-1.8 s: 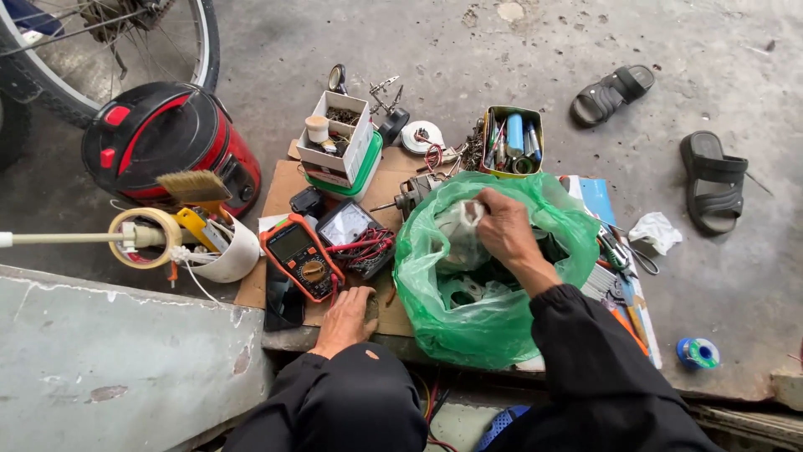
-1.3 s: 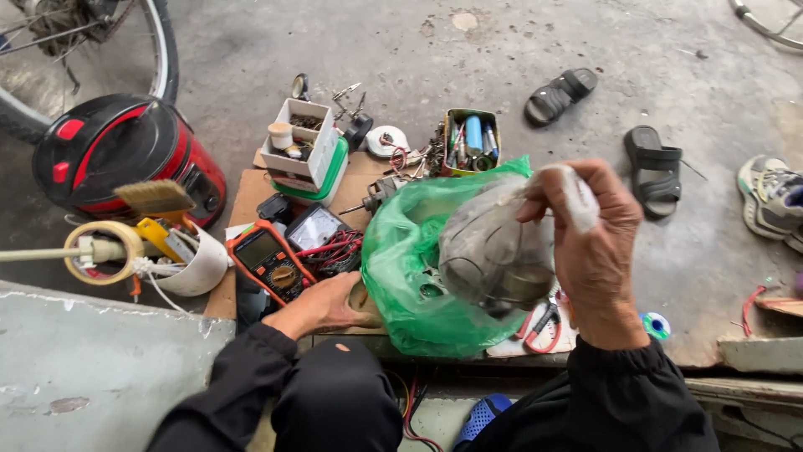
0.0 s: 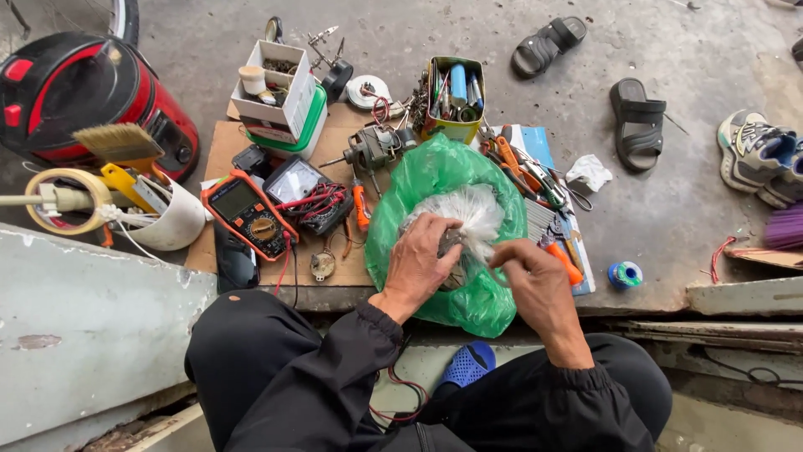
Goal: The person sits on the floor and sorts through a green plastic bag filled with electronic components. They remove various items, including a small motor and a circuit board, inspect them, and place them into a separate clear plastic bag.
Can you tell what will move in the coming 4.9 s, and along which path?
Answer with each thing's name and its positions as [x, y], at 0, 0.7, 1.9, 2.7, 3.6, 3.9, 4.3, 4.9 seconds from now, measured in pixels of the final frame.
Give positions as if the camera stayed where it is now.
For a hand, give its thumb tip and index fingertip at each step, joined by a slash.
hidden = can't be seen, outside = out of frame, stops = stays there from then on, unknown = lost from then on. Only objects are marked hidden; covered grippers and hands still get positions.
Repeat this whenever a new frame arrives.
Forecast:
clear plastic bag of parts: [457, 229] [443, 227] [445, 227] [461, 223] [453, 230] [454, 240] [466, 230] [457, 251]
small white plastic-wrapped bundle: hidden hidden hidden hidden [453, 234] [453, 234] [476, 213] [510, 168]
left hand: [460, 251]/[460, 226] [449, 256]/[453, 223] [462, 252]/[447, 240] [457, 251]/[452, 246] [410, 256]/[407, 243] [363, 266]/[379, 261] [462, 254]/[452, 223] [516, 164]/[510, 159]
right hand: [510, 265]/[489, 265] [470, 229]/[479, 227] [470, 219]/[471, 220] [512, 201]/[509, 192] [439, 303]/[418, 303] [523, 213]/[542, 226] [502, 204]/[502, 192] [495, 199]/[494, 194]

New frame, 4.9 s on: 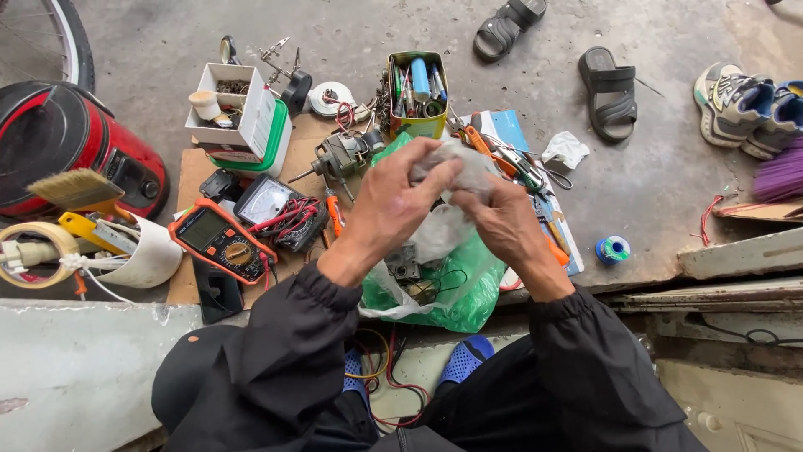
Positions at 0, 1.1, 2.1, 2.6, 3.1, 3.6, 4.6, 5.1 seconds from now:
clear plastic bag of parts: [424, 257] [421, 233] [434, 240] [432, 237] [432, 238] [427, 246] [432, 243] [423, 226]
left hand: [459, 166]/[456, 160] [419, 307]/[397, 168] [406, 289]/[409, 171] [406, 273]/[402, 168] [403, 274]/[401, 175] [401, 317]/[398, 183] [390, 260]/[364, 165] [355, 243]/[342, 156]
right hand: [454, 199]/[454, 194] [466, 241]/[462, 216] [469, 223]/[448, 194] [472, 217]/[475, 234] [472, 208]/[467, 217] [455, 238]/[444, 211] [464, 271]/[476, 275] [481, 206]/[459, 173]

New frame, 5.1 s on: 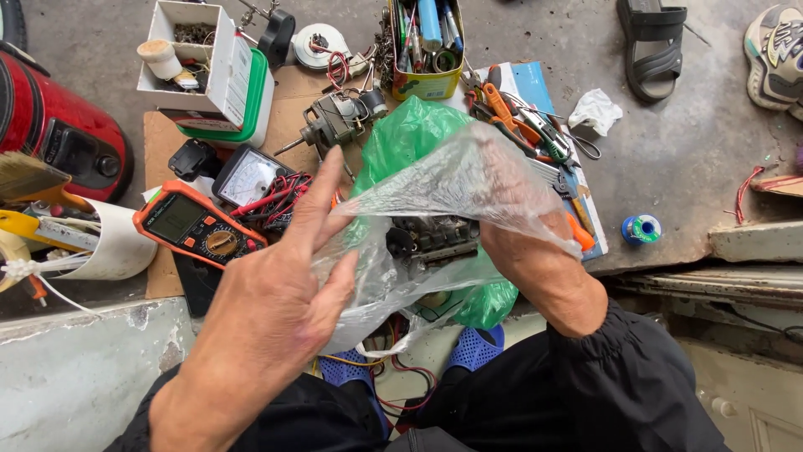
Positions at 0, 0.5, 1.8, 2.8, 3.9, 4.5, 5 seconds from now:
clear plastic bag of parts: [433, 229] [420, 232] [434, 236] [439, 242] [446, 238] [433, 241] [434, 261]
left hand: [348, 270]/[327, 156] [331, 266]/[307, 151] [352, 285]/[344, 174] [358, 292]/[352, 184] [362, 293]/[369, 188] [353, 313]/[371, 262] [377, 364]/[368, 216]
right hand: [504, 200]/[480, 159] [393, 253]/[395, 240] [435, 263]/[425, 265] [409, 245]/[384, 222] [462, 229]/[468, 206] [443, 237]/[433, 217] [422, 260]/[414, 232]

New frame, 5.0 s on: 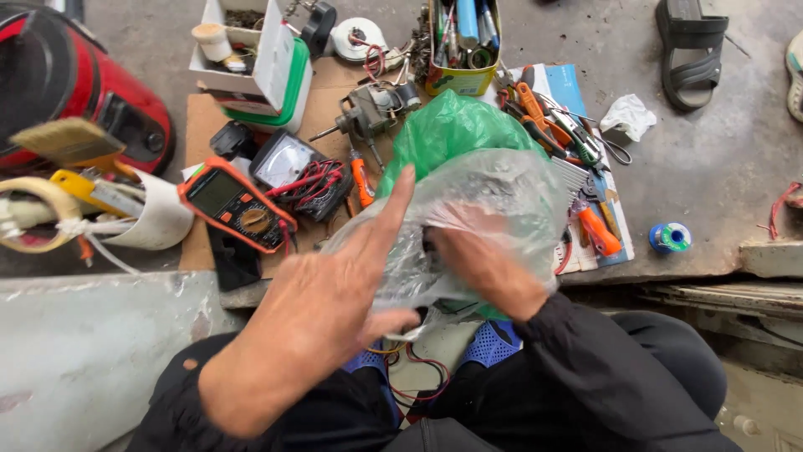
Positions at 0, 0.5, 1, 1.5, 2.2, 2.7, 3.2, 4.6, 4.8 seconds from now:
clear plastic bag of parts: [458, 232] [431, 256] [440, 240] [445, 223] [450, 206] [442, 222] [462, 235] [459, 245] [455, 248]
left hand: [402, 319]/[405, 172] [313, 239]/[300, 227] [336, 245]/[303, 218] [359, 266]/[314, 239] [425, 226]/[390, 192] [395, 123]/[403, 126] [445, 81]/[473, 100] [471, 114]/[498, 137] [470, 120]/[498, 116]
right hand: [444, 240]/[438, 211] [482, 249]/[465, 192] [465, 304]/[456, 250] [512, 136]/[496, 130] [484, 165]/[477, 113] [515, 149]/[542, 87] [572, 123]/[552, 93] [510, 142]/[518, 126] [512, 168]/[505, 158]

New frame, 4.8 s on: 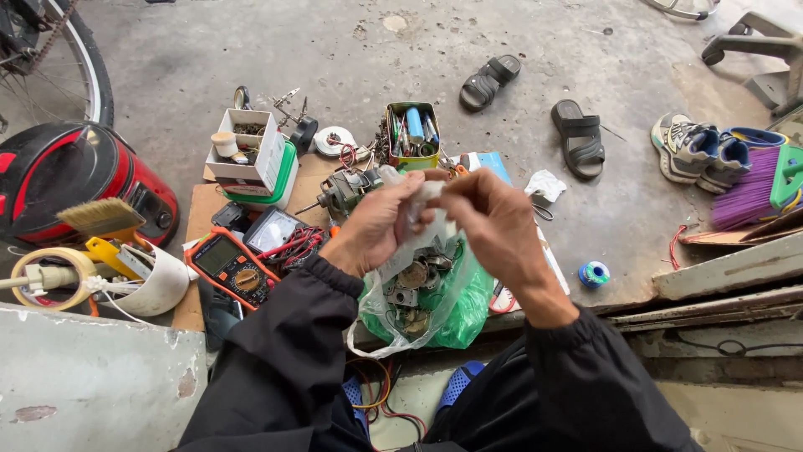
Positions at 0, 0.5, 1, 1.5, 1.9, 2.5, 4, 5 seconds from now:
clear plastic bag of parts: [418, 274] [415, 295] [410, 282] [415, 280] [413, 264] [413, 279] [415, 276] [419, 293]
left hand: [417, 175]/[438, 172] [434, 253]/[451, 246] [419, 199]/[418, 198] [441, 189]/[422, 206] [427, 295]/[409, 324] [427, 210]/[429, 196] [414, 229]/[431, 232] [416, 241]/[425, 234]
right hand: [450, 203]/[444, 197] [432, 195]/[407, 219] [437, 199]/[426, 209] [445, 177]/[446, 185] [436, 175]/[448, 195] [425, 200]/[425, 200] [461, 254]/[456, 252] [425, 232]/[416, 221]

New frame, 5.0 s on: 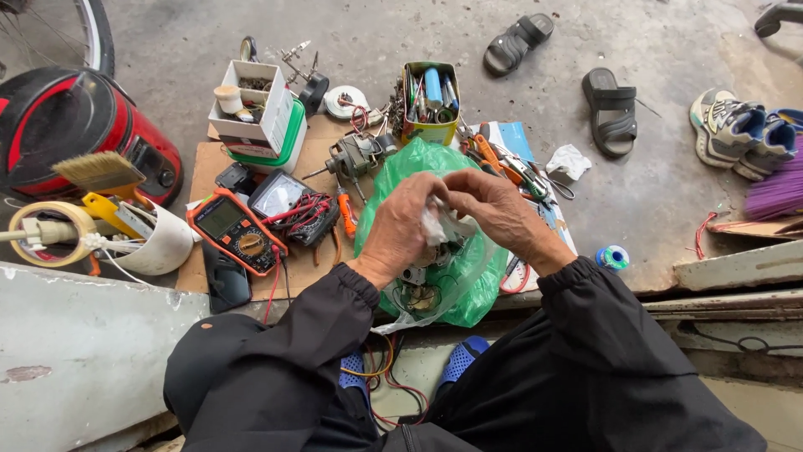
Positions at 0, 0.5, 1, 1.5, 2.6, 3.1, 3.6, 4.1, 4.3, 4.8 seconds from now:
clear plastic bag of parts: [433, 261] [432, 261] [434, 253] [432, 249] [413, 236] [422, 218] [455, 172] [433, 182] [495, 210] [651, 160]
left hand: [433, 207]/[444, 200] [435, 188]/[437, 175] [438, 205]/[413, 220] [403, 252]/[368, 221] [353, 256]/[369, 256] [359, 172]/[369, 182] [437, 153]/[424, 122] [393, 95]/[414, 112] [573, 36]/[579, 92] [359, 142]/[354, 133]
right hand: [444, 197]/[435, 185] [450, 191]/[438, 185] [446, 193]/[439, 188] [455, 184]/[453, 165] [487, 178]/[497, 190] [548, 98]/[543, 105] [527, 91]/[504, 84] [424, 196]/[445, 133] [489, 143]/[500, 118] [732, 131]/[731, 132]

